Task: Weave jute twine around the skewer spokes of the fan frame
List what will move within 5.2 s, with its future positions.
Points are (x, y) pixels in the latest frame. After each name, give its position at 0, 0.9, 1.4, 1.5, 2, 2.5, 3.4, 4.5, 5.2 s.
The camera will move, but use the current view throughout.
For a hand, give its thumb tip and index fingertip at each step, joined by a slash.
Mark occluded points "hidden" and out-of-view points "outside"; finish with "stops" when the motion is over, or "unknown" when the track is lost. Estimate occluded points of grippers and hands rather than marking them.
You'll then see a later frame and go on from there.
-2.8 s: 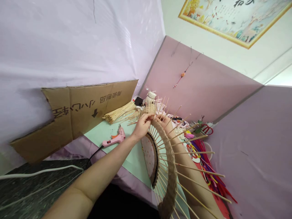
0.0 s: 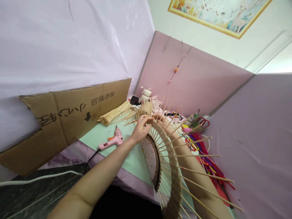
semicircular fan frame with skewer spokes: (165, 161) (166, 161) (166, 160) (166, 161) (167, 161) (169, 162) (170, 144) stops
jute twine strand: (154, 117) hidden hidden hidden hidden hidden (194, 97) (193, 93) (207, 87)
left hand: (150, 124)/(154, 120) (148, 125)/(152, 117) (145, 125)/(149, 118) (145, 125)/(151, 119) (148, 120)/(151, 118) (151, 120)/(150, 114) (187, 95)/(187, 92) (192, 95)/(187, 99) (188, 97)/(188, 99)
right hand: (154, 120)/(151, 117) (152, 119)/(153, 122) (153, 121)/(154, 122) (153, 121)/(154, 122) (153, 121)/(155, 122) (158, 121)/(160, 122) (194, 99)/(190, 101) (192, 90)/(197, 98) (218, 80)/(214, 83)

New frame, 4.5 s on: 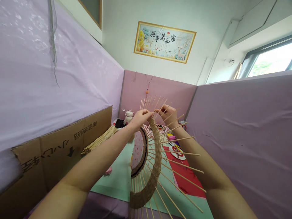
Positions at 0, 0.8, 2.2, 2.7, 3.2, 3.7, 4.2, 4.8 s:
jute twine strand: (156, 111) (162, 105) hidden (154, 116) (154, 118) (151, 115) (151, 114) (151, 113)
left hand: (153, 113)/(152, 116) (152, 115)/(153, 116) (153, 117)/(154, 120) (152, 117)/(152, 119) (151, 117)/(151, 118) (147, 116)/(151, 115) (144, 114)/(145, 111) (148, 115)/(149, 113)
right hand: (154, 109)/(161, 113) (166, 100)/(166, 102) unknown

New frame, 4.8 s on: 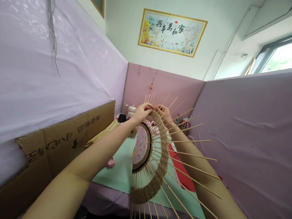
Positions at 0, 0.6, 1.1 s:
right hand: (155, 107)/(156, 110) (153, 106)/(153, 110) (160, 103)/(160, 101)

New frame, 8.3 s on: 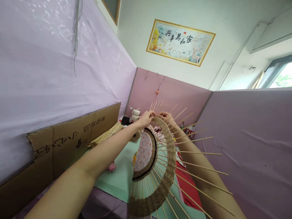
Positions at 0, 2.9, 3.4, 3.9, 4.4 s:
left hand: (153, 117)/(155, 117) (153, 119)/(156, 108) (152, 118)/(154, 109) (155, 117)/(152, 111) (154, 118)/(156, 115)

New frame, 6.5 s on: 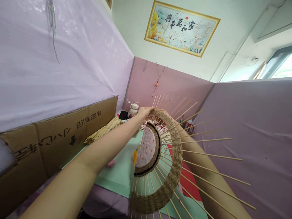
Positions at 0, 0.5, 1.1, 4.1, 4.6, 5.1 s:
semicircular fan frame with skewer spokes: (162, 155) (160, 156) (163, 157) hidden (166, 150) (167, 167)
jute twine strand: hidden hidden (158, 99) hidden (153, 137) (153, 137)

